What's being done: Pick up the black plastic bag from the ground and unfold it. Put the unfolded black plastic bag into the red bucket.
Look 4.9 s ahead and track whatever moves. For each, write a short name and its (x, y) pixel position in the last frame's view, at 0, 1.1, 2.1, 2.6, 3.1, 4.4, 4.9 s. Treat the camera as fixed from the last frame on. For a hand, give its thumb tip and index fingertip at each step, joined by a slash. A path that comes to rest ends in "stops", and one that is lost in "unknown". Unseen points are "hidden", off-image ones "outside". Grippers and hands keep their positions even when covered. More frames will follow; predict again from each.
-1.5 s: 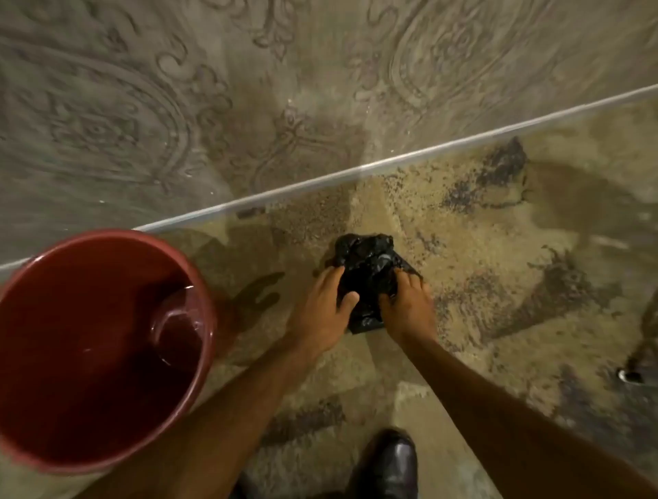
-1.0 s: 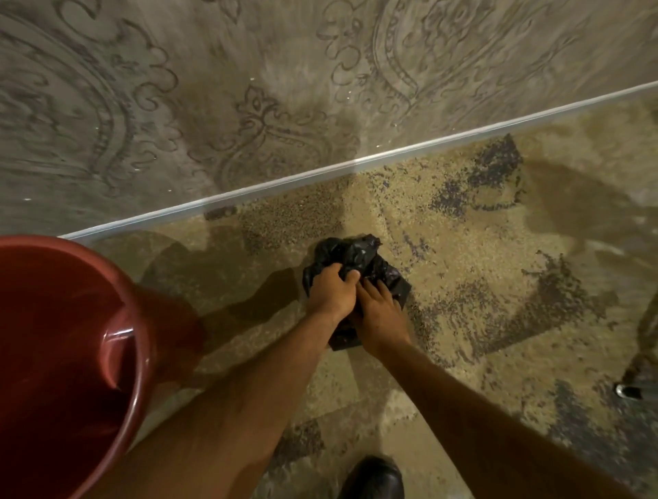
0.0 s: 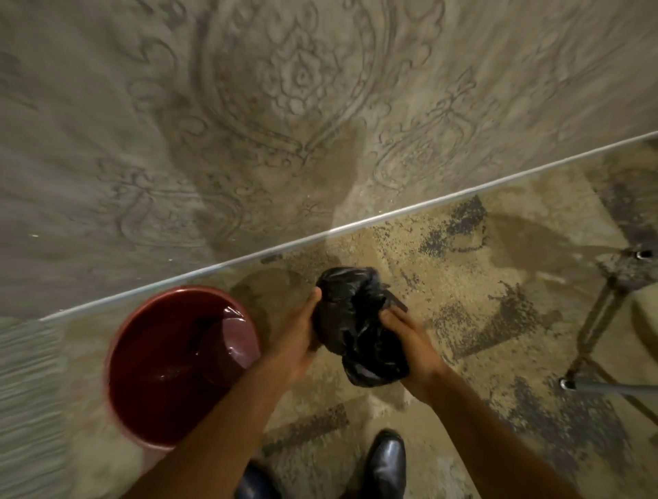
black plastic bag: (359, 325) (262, 321) (350, 315) (357, 364) (298, 319) (162, 351) outside
left hand: (319, 289)/(340, 291) (170, 274)/(192, 272) (272, 344)/(275, 296) (289, 390)/(302, 358) (300, 310)/(290, 314) outside outside
right hand: (378, 314)/(368, 306) (322, 268)/(324, 265) (408, 264)/(383, 282) (398, 364)/(388, 353) (275, 395)/(297, 370) (253, 351)/(267, 302) unknown

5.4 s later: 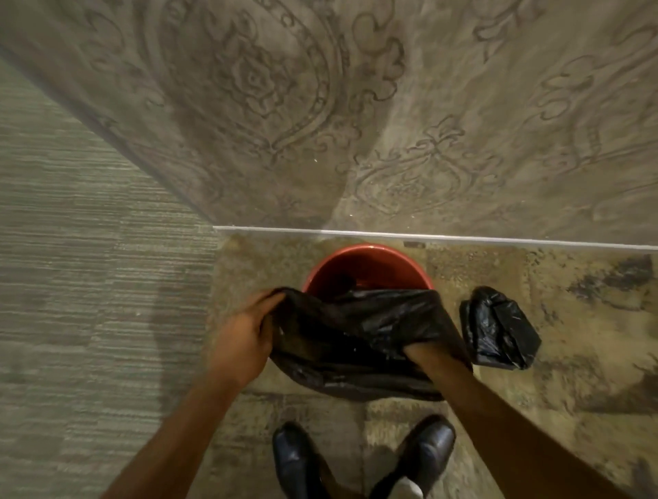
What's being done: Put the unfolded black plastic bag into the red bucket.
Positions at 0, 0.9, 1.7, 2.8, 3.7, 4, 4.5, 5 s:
black plastic bag: (362, 343) (377, 314) (377, 361) (377, 375) (375, 378) (375, 384) (379, 382) (383, 379)
red bucket: (368, 288) (369, 339) (378, 392) stops
left hand: (269, 318)/(287, 297) (311, 290)/(315, 286) (297, 350)/(299, 314) (301, 402)/(307, 398) (316, 398)/(299, 394) (306, 432)/(305, 427) (315, 443)/(311, 433) (333, 446)/(327, 444)
right hand: (403, 342)/(408, 343) (420, 296)/(415, 268) (418, 337)/(424, 313) (457, 401)/(451, 398) (435, 445)/(428, 444) (416, 465)/(411, 456) (427, 457)/(421, 456) (436, 443)/(425, 444)

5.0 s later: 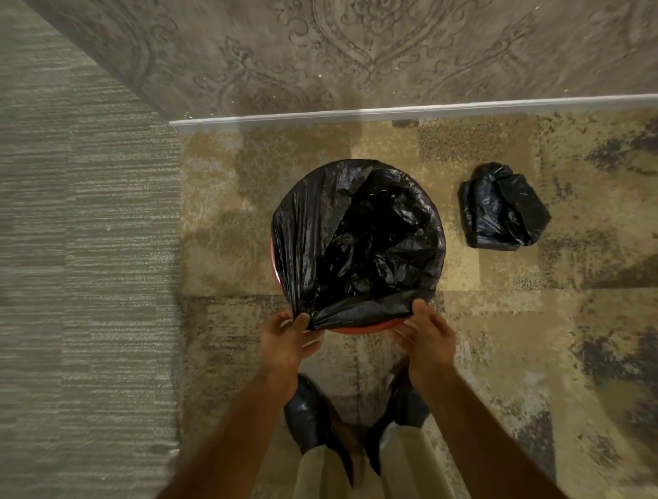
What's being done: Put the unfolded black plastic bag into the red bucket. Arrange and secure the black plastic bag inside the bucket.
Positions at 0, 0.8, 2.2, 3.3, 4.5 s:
left hand: (305, 316)/(300, 316) (287, 319)/(293, 313) (267, 223)/(280, 232) (330, 271)/(333, 249) (342, 239)/(340, 225)
right hand: (418, 302)/(407, 306) (397, 316)/(395, 308) (432, 244)/(438, 229) (361, 270)/(354, 247) (352, 252)/(351, 235)

